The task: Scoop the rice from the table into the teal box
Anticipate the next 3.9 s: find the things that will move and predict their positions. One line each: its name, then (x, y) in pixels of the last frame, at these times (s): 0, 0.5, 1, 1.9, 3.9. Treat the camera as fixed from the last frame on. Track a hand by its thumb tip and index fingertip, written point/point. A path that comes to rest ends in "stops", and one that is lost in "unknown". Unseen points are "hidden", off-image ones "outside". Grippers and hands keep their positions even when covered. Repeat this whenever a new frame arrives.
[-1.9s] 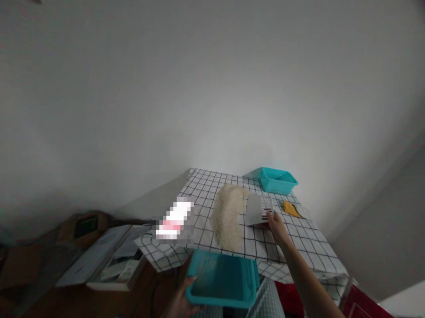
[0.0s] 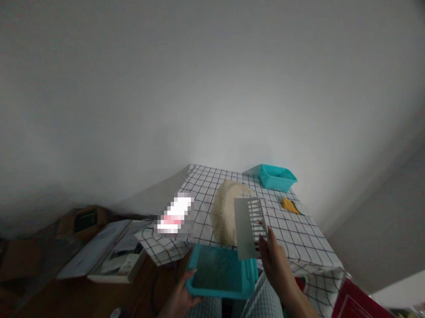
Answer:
white slotted plastic scraper: (250, 228) (256, 226) (243, 247) (212, 224) (216, 211)
pile of rice: (225, 213) (225, 213) (224, 213) (230, 197) (232, 197)
right hand: (259, 237)/(258, 225) (267, 226)/(265, 226) (255, 250)/(253, 241) (221, 220)/(221, 220) (225, 212)/(224, 206)

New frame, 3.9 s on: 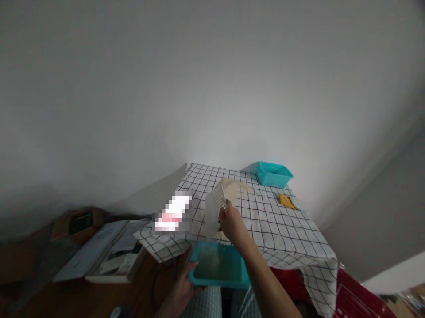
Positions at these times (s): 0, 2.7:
white slotted plastic scraper: (214, 208) (232, 222)
right hand: (223, 209)/(222, 204) (235, 223)/(227, 229)

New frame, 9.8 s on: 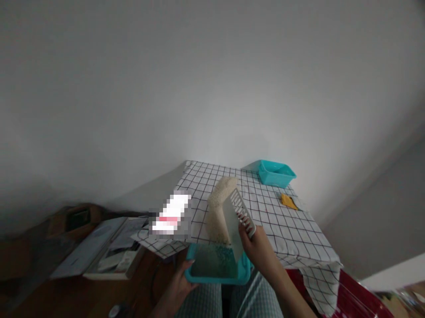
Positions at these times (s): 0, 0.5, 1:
white slotted plastic scraper: (237, 221) (219, 221) (251, 216)
pile of rice: (219, 209) (228, 190) (225, 207)
right hand: (240, 223)/(237, 235) (223, 226)/(215, 227) (252, 218)/(249, 228)

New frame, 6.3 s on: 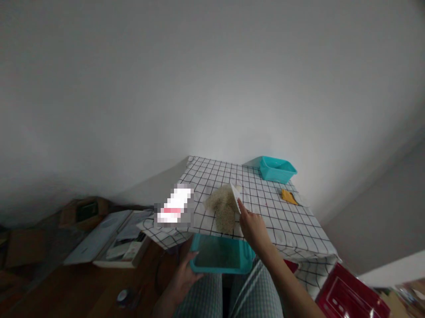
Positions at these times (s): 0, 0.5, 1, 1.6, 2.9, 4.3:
white slotted plastic scraper: (236, 199) (255, 193) (238, 210) (238, 221) (231, 219) (235, 220)
pile of rice: (224, 208) (226, 207) (224, 209) (217, 208) (222, 196) (218, 206)
left hand: (196, 251)/(203, 249) (195, 251)/(202, 249) (196, 251)/(201, 246) (195, 254)/(200, 250) (196, 253)/(198, 254) (195, 253)/(197, 256)
right hand: (244, 217)/(238, 200) (257, 204)/(255, 199) (241, 226)/(239, 210) (239, 234)/(235, 227) (235, 228)/(231, 228) (240, 231)/(234, 234)

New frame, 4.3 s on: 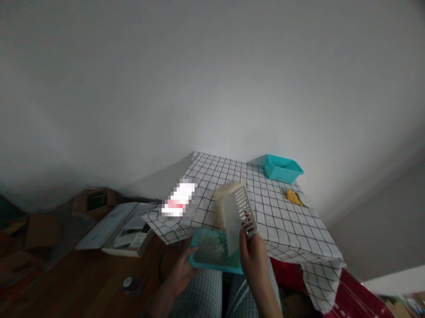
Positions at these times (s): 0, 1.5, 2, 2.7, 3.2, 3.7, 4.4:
white slotted plastic scraper: (238, 217) (248, 222) (219, 214) (261, 222) (254, 208) (239, 185) (246, 193)
pile of rice: (221, 202) (230, 203) (235, 194) (232, 203) (232, 203) (228, 205) (230, 207)
left hand: (197, 247)/(199, 250) (199, 247)/(205, 245) (198, 256)/(196, 247) (198, 245)/(202, 246) stops
right hand: (242, 229)/(237, 232) (249, 232)/(247, 224) (223, 231)/(218, 222) (264, 231)/(260, 232) (259, 219)/(255, 220) (248, 189)/(242, 185) (257, 194)/(247, 191)

